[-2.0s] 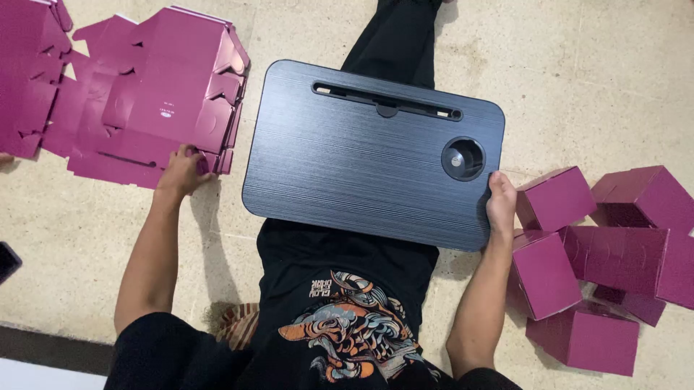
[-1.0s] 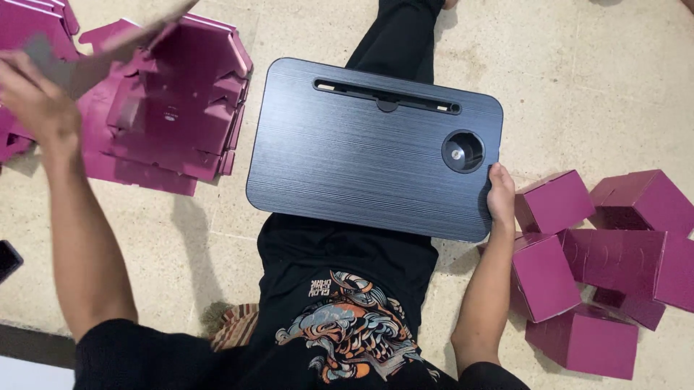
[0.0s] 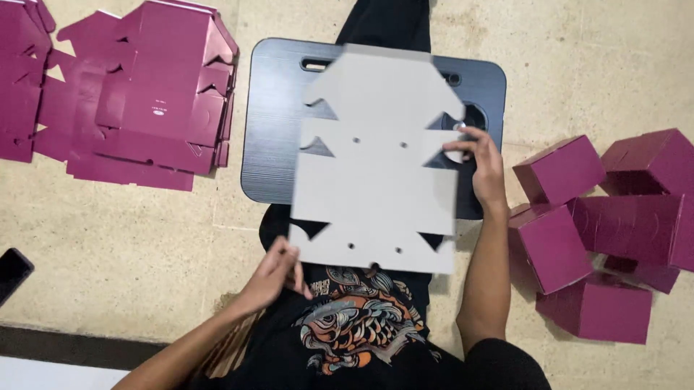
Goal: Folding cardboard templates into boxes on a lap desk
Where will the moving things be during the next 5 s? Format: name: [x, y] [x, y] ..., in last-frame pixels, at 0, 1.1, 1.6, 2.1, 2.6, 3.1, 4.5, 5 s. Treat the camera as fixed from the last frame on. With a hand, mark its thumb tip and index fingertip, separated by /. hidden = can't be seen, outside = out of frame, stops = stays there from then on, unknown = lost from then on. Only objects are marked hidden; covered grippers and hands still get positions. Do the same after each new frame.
magenta and white cardboard box template: [377, 165] [364, 197] stops
left hand: [291, 250]/[292, 256] [379, 143]/[382, 122] [378, 144]/[386, 121] [379, 142]/[391, 118] [382, 142]/[386, 119] [379, 144]/[379, 119] [380, 138]/[395, 99] [366, 133]/[370, 91]
right hand: [484, 139]/[461, 131] [403, 189]/[396, 169] [391, 137]/[386, 109] [395, 130]/[387, 111] [388, 121]/[389, 84] [385, 129]/[386, 103] [398, 123]/[405, 104] [399, 123]/[409, 101]

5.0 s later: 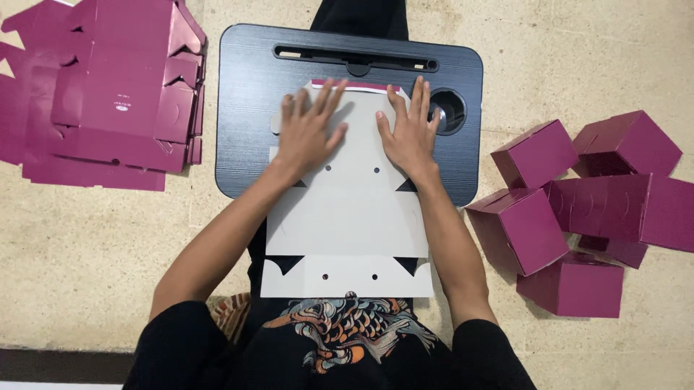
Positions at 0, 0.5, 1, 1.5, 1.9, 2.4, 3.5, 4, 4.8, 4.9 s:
left hand: [346, 124]/[349, 79] [330, 135]/[331, 79] [325, 127]/[317, 74] [362, 132]/[371, 78] [385, 126]/[401, 78] [326, 116]/[318, 81] [325, 116]/[311, 77] stops
right hand: [380, 112]/[389, 89] [336, 107]/[337, 85] [364, 105]/[357, 87] [397, 109]/[396, 95] [398, 111]/[400, 100] [396, 109]/[395, 96] [392, 104]/[394, 91] [375, 103]/[381, 95] [376, 101]/[379, 82] [385, 102]/[387, 85]

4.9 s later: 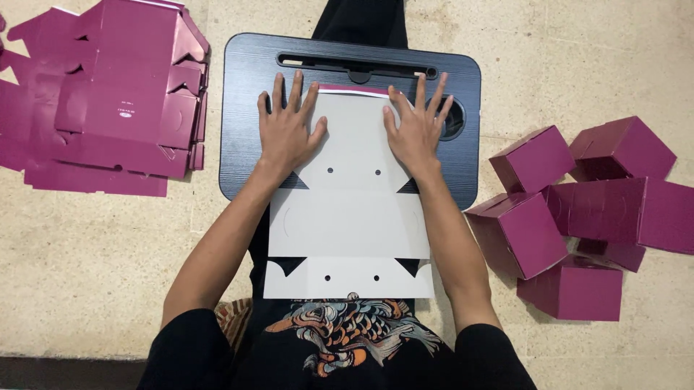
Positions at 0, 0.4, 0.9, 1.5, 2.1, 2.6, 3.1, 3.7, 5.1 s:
left hand: [325, 119]/[316, 82] [326, 118]/[319, 81] [322, 119]/[319, 84] [337, 137]/[347, 115] [366, 135]/[373, 105] [371, 145]/[388, 124] [380, 145]/[390, 124] [368, 125]/[373, 108] [370, 135]/[384, 112]
right hand: [385, 108]/[386, 92] [332, 108]/[333, 89] [364, 105]/[364, 88] [409, 114]/[412, 104] [401, 121]/[409, 107] [408, 120]/[408, 105] [422, 117]/[418, 101] [386, 142]/[385, 136] [387, 118]/[407, 84]

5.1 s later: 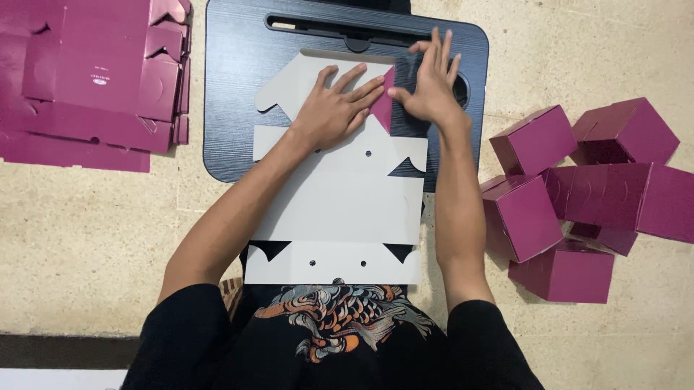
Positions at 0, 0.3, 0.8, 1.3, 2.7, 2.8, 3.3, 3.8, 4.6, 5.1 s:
right hand: [388, 93]/[411, 55] [380, 127]/[405, 88] [394, 75]/[425, 43] [394, 69]/[423, 41] [378, 107]/[420, 60] [378, 124]/[420, 72] [395, 60]/[443, 11] [382, 122]/[424, 69] [385, 94]/[424, 51] [389, 95]/[429, 51]

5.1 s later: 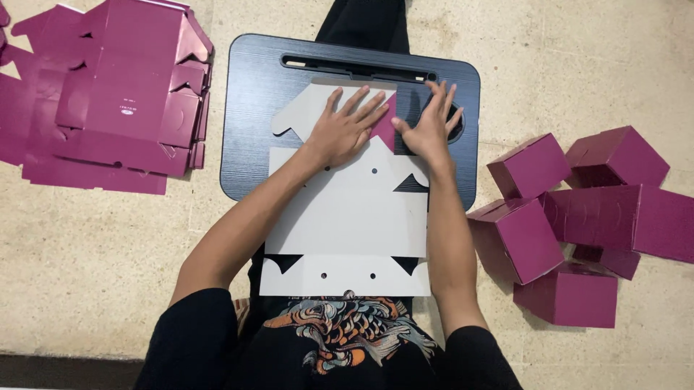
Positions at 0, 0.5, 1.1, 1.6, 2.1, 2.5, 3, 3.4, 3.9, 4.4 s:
left hand: [368, 130]/[389, 108] [371, 131]/[389, 104] [375, 129]/[390, 103] [373, 130]/[390, 104] [371, 129]/[387, 103] [371, 117]/[381, 103] [373, 128]/[380, 116] [296, 113]/[288, 88] [287, 115]/[302, 111] [314, 131]/[325, 118]
right hand: [391, 124]/[426, 86] [394, 97]/[423, 71] [385, 143]/[411, 107] [394, 98]/[421, 69] [390, 115]/[419, 82] [353, 181]/[358, 159] [350, 154]/[362, 121] [359, 151]/[368, 121] [359, 150]/[367, 121] [349, 150]/[345, 122]

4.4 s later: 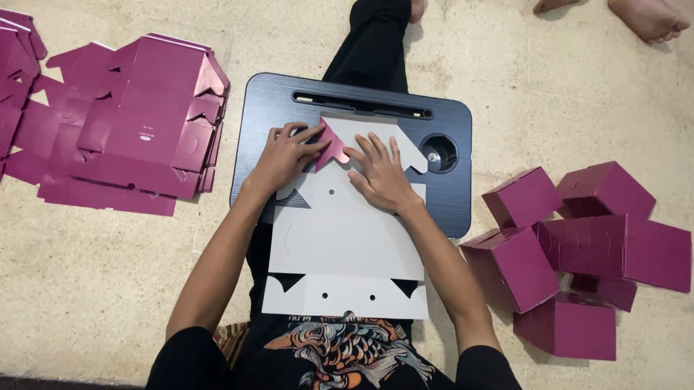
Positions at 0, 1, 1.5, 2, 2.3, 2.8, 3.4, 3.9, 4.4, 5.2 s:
left hand: [318, 157]/[328, 146] [324, 175]/[329, 130] [322, 142]/[325, 134] [324, 163]/[330, 133] [326, 156]/[327, 138] [327, 149]/[329, 129] [324, 166]/[326, 153] [327, 143]/[329, 127] [324, 191]/[324, 161] [322, 153]/[326, 116]

